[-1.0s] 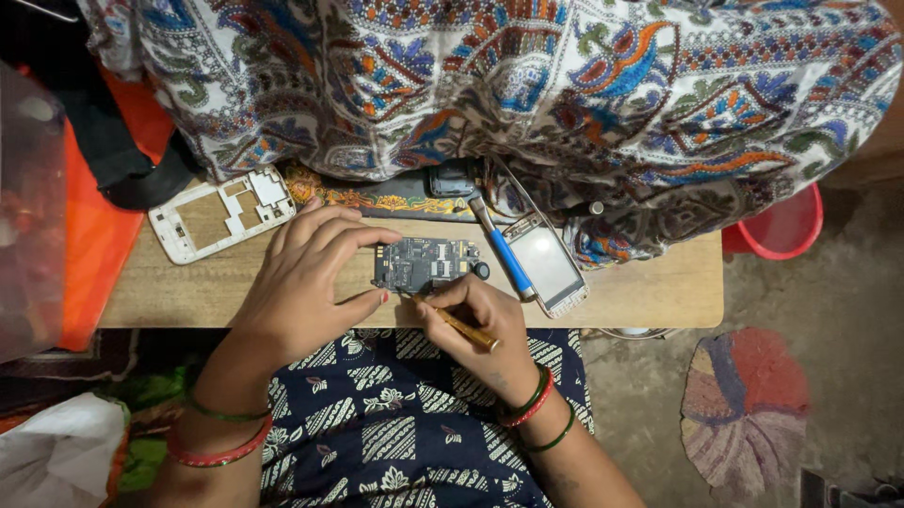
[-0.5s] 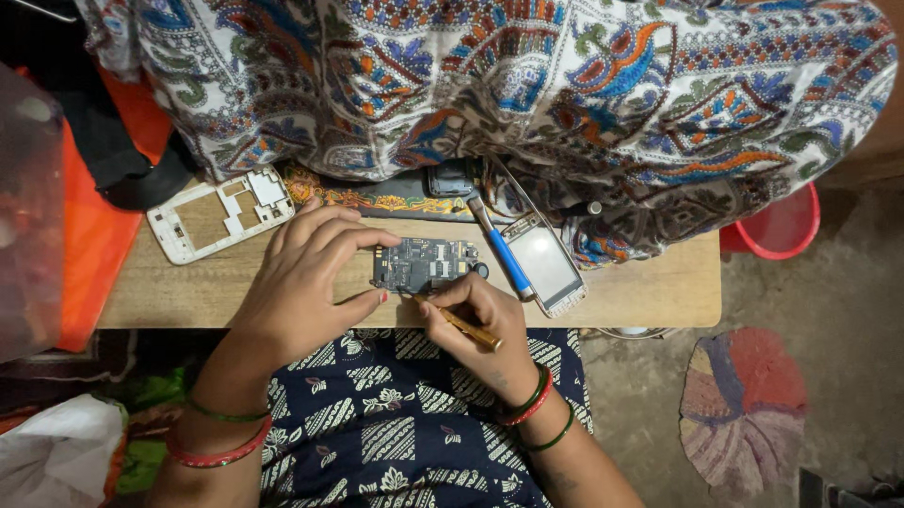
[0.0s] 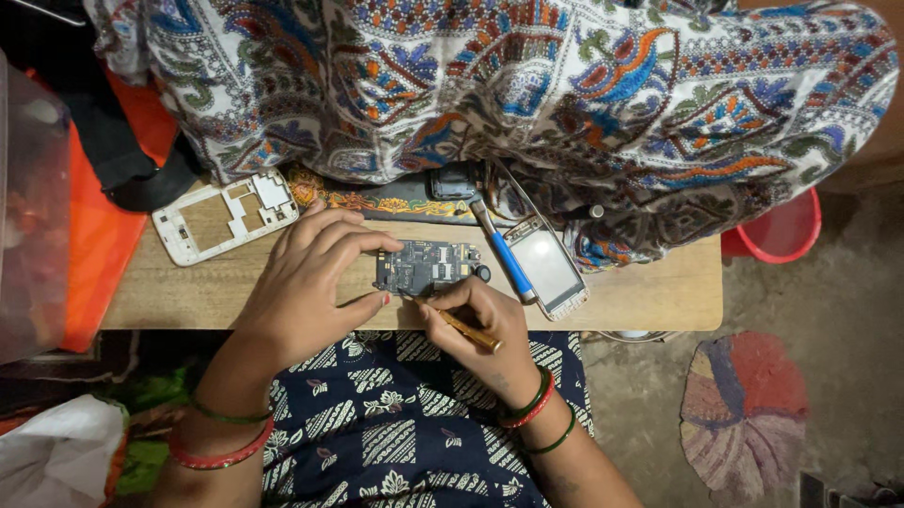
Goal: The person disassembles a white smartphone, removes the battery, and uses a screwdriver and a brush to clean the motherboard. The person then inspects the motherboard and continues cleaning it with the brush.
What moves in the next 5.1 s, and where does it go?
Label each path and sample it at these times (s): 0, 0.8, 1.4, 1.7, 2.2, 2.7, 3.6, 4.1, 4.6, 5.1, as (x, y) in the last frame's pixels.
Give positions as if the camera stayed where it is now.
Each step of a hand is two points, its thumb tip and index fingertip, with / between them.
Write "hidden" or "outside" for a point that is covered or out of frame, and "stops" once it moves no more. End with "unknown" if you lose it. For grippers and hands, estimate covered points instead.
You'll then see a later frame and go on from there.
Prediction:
gold-handled screwdriver: (451, 319) (453, 317) (445, 313) (446, 312) (446, 311) (446, 313) (460, 290) (451, 291) (451, 291) (486, 309)
left hand: (384, 300)/(392, 244) (386, 300)/(393, 238) (388, 300)/(394, 239) (387, 299)/(393, 239) (390, 301)/(394, 236) (393, 293)/(396, 226) (398, 310)/(391, 218) (398, 303)/(389, 237) stops
right hand: (427, 315)/(438, 308) (430, 313)/(440, 308) (424, 313)/(433, 302) (424, 311)/(432, 299) (424, 310)/(431, 300) (423, 312)/(430, 302) (448, 289)/(449, 274) (437, 292)/(444, 283) (437, 292)/(444, 283) (470, 297)/(476, 288)

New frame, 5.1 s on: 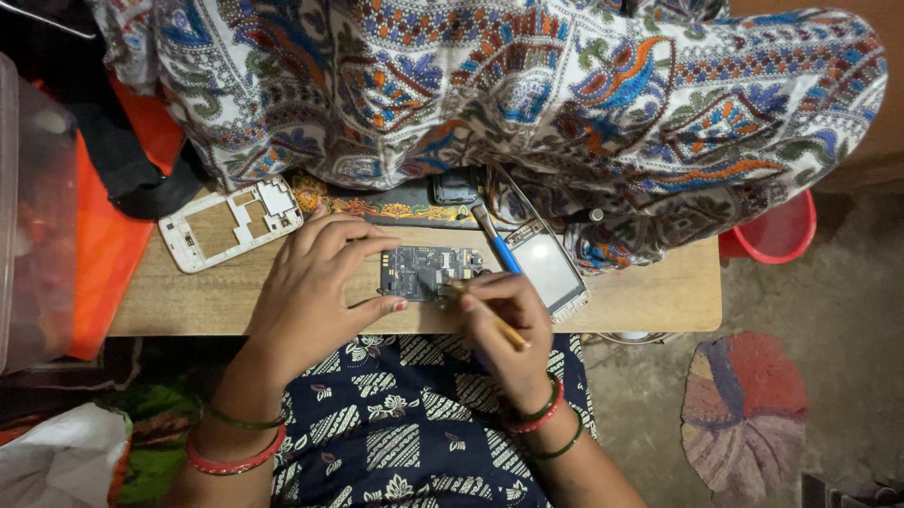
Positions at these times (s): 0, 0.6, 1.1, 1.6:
gold-handled screwdriver: (487, 313) (503, 309) (494, 307) (500, 300)
right hand: (471, 301)/(477, 292) (490, 300)/(496, 301) (481, 301)/(487, 298) (488, 292)/(494, 293)

